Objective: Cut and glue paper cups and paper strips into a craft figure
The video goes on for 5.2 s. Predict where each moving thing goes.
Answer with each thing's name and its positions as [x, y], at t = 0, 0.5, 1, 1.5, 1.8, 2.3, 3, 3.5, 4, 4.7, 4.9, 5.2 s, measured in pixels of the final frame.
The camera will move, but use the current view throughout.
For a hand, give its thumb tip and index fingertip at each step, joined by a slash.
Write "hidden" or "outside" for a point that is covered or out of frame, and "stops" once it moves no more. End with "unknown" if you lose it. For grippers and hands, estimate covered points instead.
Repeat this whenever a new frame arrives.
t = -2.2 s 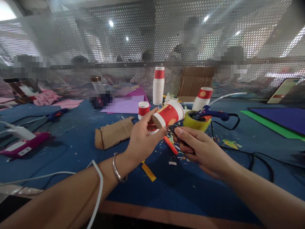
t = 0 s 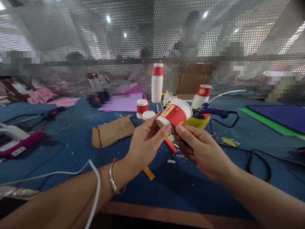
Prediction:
left hand: [174, 125]/[174, 111] [172, 126]/[173, 106] [173, 127]/[168, 105] [168, 123]/[172, 111] [171, 127]/[170, 109] [172, 135]/[167, 108] [171, 123]/[165, 117] [172, 126]/[165, 118] [172, 128]/[166, 121] [173, 133]/[167, 117] [174, 134]/[169, 117] [171, 127]/[164, 111]
right hand: [174, 125]/[179, 141] [175, 127]/[182, 144] [174, 126]/[180, 144] [174, 127]/[180, 144] [174, 127]/[179, 144] [172, 131]/[172, 144] [175, 127]/[181, 144] [175, 130]/[181, 146] [174, 130]/[182, 146] [176, 129]/[183, 146] [174, 130]/[182, 147] [177, 128]/[184, 145]

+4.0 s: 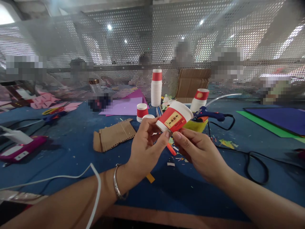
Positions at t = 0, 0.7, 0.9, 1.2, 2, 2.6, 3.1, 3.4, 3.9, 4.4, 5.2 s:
left hand: [171, 132]/[165, 124] [172, 136]/[166, 121] [173, 137]/[167, 121] [170, 130]/[163, 115] [169, 128]/[162, 124] [170, 130]/[161, 122] [164, 126]/[158, 121] [171, 133]/[163, 124] [171, 137]/[163, 126] [168, 127]/[161, 121] [169, 128]/[162, 125]

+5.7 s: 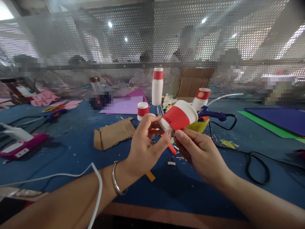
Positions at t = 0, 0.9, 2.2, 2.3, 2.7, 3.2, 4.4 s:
left hand: [173, 131]/[166, 122] [168, 122]/[164, 120] [171, 125]/[161, 116] [172, 127]/[162, 117] [174, 133]/[167, 121] [175, 133]/[165, 120] [177, 132]/[166, 125]

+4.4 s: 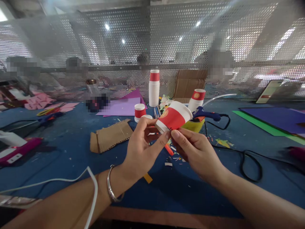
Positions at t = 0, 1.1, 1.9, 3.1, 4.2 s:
red and white paper cup: [173, 118] [176, 117] [174, 118] [176, 118] [177, 140]
white paper cup base: hidden hidden hidden [163, 124] [153, 136]
left hand: [173, 134]/[162, 126] [173, 135]/[161, 122] [173, 136]/[161, 125] [169, 133]/[158, 122] [163, 132]/[159, 121]
right hand: [172, 131]/[178, 148] [172, 130]/[177, 147] [171, 132]/[178, 148] [170, 130]/[178, 147] [174, 127]/[175, 139]

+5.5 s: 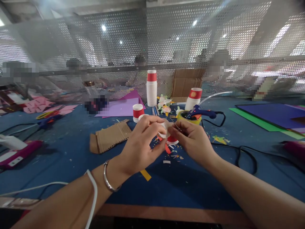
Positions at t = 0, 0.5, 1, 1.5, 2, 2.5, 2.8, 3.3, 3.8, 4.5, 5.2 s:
small scissors: [178, 127] [178, 124] [168, 128] [169, 129] [170, 131] stops
white paper cup base: [163, 130] [162, 127] [159, 126] [161, 125] stops
left hand: [165, 139]/[166, 134] [169, 139]/[162, 120] [167, 136]/[156, 120] [164, 132]/[160, 119] [164, 131]/[157, 118] [166, 132]/[158, 120] [166, 133]/[158, 121] [166, 133]/[158, 122] [165, 132]/[157, 120] [168, 136]/[159, 123] [167, 135]/[159, 123]
right hand: [167, 128]/[172, 135] [168, 126]/[175, 136] [169, 128]/[170, 138] [166, 133]/[167, 134] [166, 135]/[168, 134] [167, 135]/[169, 137] [167, 134]/[168, 136] [168, 134]/[168, 137] [167, 135]/[172, 141] stops

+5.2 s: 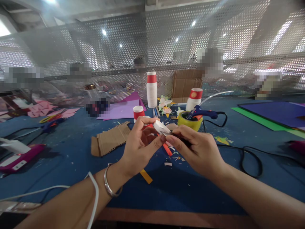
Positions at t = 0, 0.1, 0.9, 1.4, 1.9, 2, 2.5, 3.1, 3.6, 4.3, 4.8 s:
small scissors: [171, 134] [171, 134] [180, 119] [173, 121] [174, 133] [174, 133] [179, 127] [170, 131] stops
white paper cup base: [161, 127] [161, 127] [160, 126] [159, 126] [163, 132] [164, 133] [164, 131] [162, 127] stops
left hand: [167, 138]/[158, 125] [168, 137]/[159, 125] [159, 127]/[155, 119] [152, 119]/[162, 123] [160, 124]/[165, 128] [163, 125]/[165, 130] [166, 131]/[164, 126] [163, 128]/[163, 121] [163, 128]/[163, 122] [159, 123]/[163, 120] [159, 123]/[164, 120]
right hand: [167, 138]/[172, 143] [167, 138]/[172, 143] [176, 123]/[179, 135] [172, 122]/[174, 133] [165, 137]/[168, 135] [165, 136]/[167, 137] [170, 130]/[172, 136] [167, 137]/[167, 132] [168, 136]/[168, 136] [168, 136]/[169, 137] [169, 136]/[170, 141]

